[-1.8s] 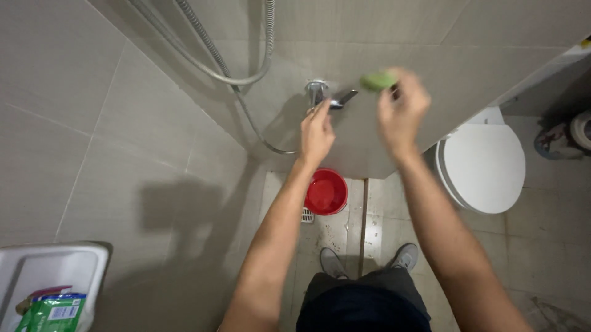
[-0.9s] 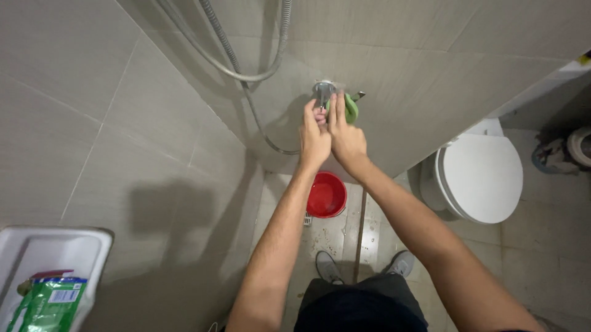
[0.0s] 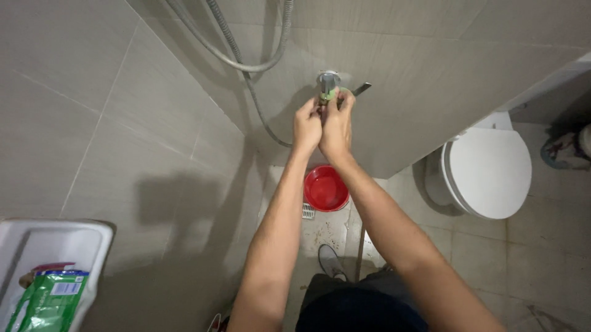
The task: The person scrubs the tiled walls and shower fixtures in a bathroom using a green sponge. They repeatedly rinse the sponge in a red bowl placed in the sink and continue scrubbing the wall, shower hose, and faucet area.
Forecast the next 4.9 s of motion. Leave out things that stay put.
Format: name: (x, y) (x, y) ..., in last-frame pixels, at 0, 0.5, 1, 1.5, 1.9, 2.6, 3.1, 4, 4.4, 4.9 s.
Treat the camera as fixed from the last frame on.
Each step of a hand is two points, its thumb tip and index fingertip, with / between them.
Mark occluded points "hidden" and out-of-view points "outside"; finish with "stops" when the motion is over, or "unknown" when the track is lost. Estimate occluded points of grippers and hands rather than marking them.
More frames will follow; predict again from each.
green sponge: (332, 95) (336, 94) (342, 96) (320, 102) (316, 113) (314, 107) (319, 107) (309, 109) (317, 105) (291, 117)
left hand: (316, 109)/(323, 95) (320, 105)/(311, 89) (315, 108)/(306, 88) (312, 109)/(305, 97) (307, 104)/(300, 98) (322, 107)/(316, 102) (320, 113)/(318, 107) (311, 108)/(313, 116) (323, 108)/(317, 112) (298, 120)/(295, 121)
right hand: (330, 97)/(335, 94) (332, 101)/(335, 93) (327, 108)/(332, 93) (327, 136)/(309, 119) (319, 131)/(317, 110) (341, 152)/(333, 135) (335, 130)/(334, 104) (347, 139)/(338, 122) (346, 141)/(335, 126) (341, 135)/(333, 120)

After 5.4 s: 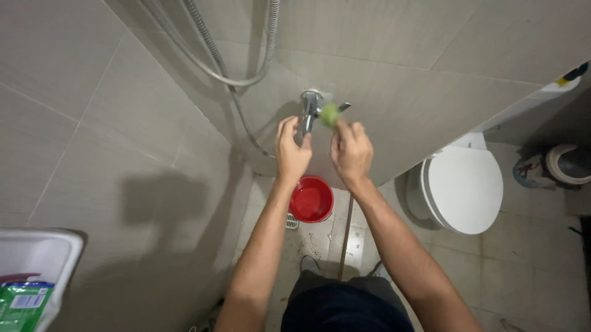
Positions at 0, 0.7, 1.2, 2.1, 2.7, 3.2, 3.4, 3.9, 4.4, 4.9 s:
green sponge: (330, 115) (334, 110) (320, 96) (325, 92) (326, 97) (349, 92) (334, 96) (333, 96) outside (356, 100)
left hand: (310, 135)/(300, 116) (318, 121)/(315, 121) (330, 113)/(324, 102) (330, 110)/(327, 107) (323, 120)/(325, 100) (323, 115)/(318, 78) (324, 109)/(319, 84) (322, 108)/(319, 88) (319, 109)/(314, 91) (329, 116)/(309, 94)
right hand: (336, 134)/(336, 121) (324, 128)/(332, 112) (334, 106)/(329, 91) (339, 102)/(330, 89) (336, 97)/(322, 92) (353, 97)/(357, 89) (335, 105)/(336, 104) (332, 105)/(338, 103) (400, 25)/(394, 11) (369, 116)/(366, 110)

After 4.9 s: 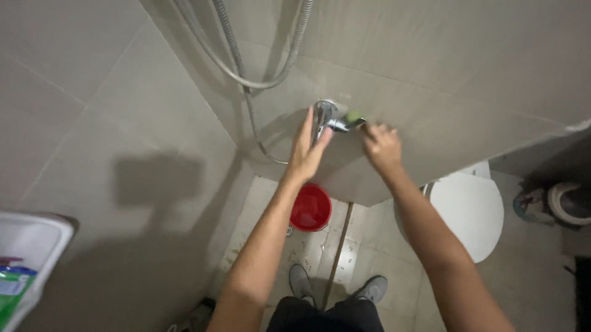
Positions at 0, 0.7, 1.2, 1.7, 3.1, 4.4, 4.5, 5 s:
green sponge: (355, 119) (348, 110) (377, 131) (384, 160) (577, 108) outside outside outside
left hand: (327, 131)/(310, 108) (333, 156)/(320, 125) (339, 161)/(324, 128) (341, 162)/(326, 132) (394, 163)/(415, 127) outside outside outside
right hand: (365, 136)/(364, 130) (359, 133)/(358, 126) (392, 147)/(386, 136) (399, 172)/(389, 163) (581, 119)/(589, 115) outside outside outside

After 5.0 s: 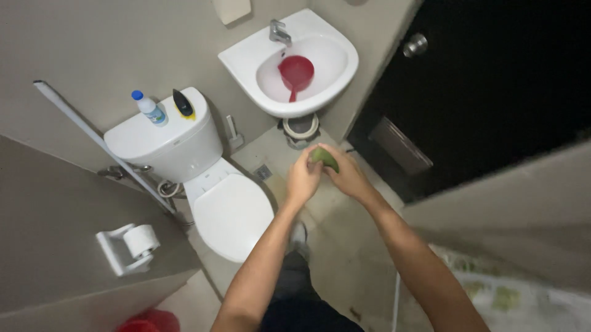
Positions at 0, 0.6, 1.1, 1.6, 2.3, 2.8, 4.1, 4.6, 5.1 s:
green sponge: (323, 159) (299, 77) (290, 80) (286, 89) (270, 32) (286, 67) outside outside outside
left hand: (320, 163)/(315, 146) (291, 94)/(288, 88) (288, 84)/(286, 81) (288, 82)/(286, 80) (274, 33)/(263, 24) (286, 72)/(276, 74) outside outside outside
right hand: (324, 168)/(322, 143) (302, 78)/(297, 74) (296, 83)/(287, 80) (289, 91)/(283, 94) (272, 39)/(267, 38) (283, 65)/(278, 66) outside outside outside

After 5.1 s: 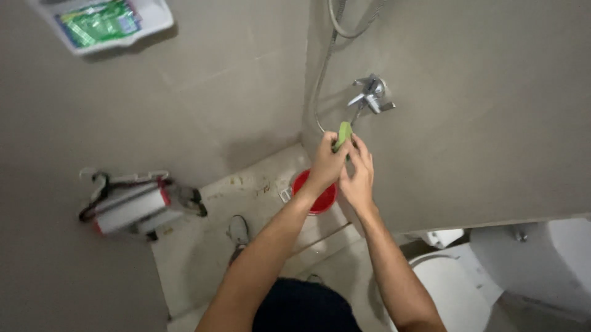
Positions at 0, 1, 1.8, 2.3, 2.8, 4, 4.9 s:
green sponge: (344, 136) (326, 85) (342, 86) (368, 106) (351, 108) (347, 138) (346, 107)
left hand: (348, 142)/(342, 141) (320, 92)/(328, 75) (330, 103)/(336, 93) (355, 111)/(369, 113) (335, 117)/(342, 117) (340, 143)/(347, 145) (333, 118)/(346, 118)
right hand: (343, 163)/(348, 140) (326, 94)/(334, 80) (318, 96)/(329, 89) (311, 164)/(316, 157) (353, 128)/(357, 117) (339, 158)/(342, 148) (329, 165)/(330, 156)

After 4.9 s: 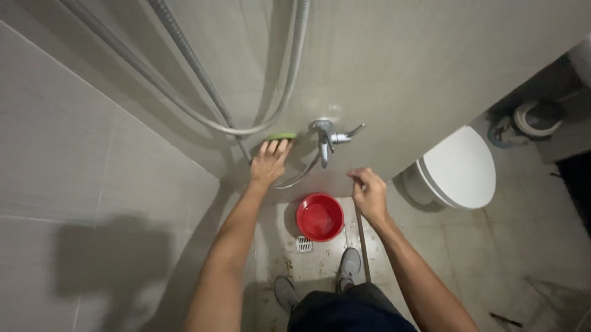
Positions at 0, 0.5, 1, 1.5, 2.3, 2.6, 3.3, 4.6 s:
green sponge: (281, 137) (274, 90) (275, 91) hidden hidden outside hidden hidden
left hand: (284, 156)/(294, 142) (302, 120)/(287, 96) (275, 138)/(262, 110) (260, 136)/(216, 116) (261, 140)/(213, 118) (252, 141)/(217, 119) (267, 144)/(229, 123) (242, 142)/(229, 126)
right hand: (358, 180)/(350, 175) (348, 157)/(339, 150) (294, 115)/(271, 98) unknown

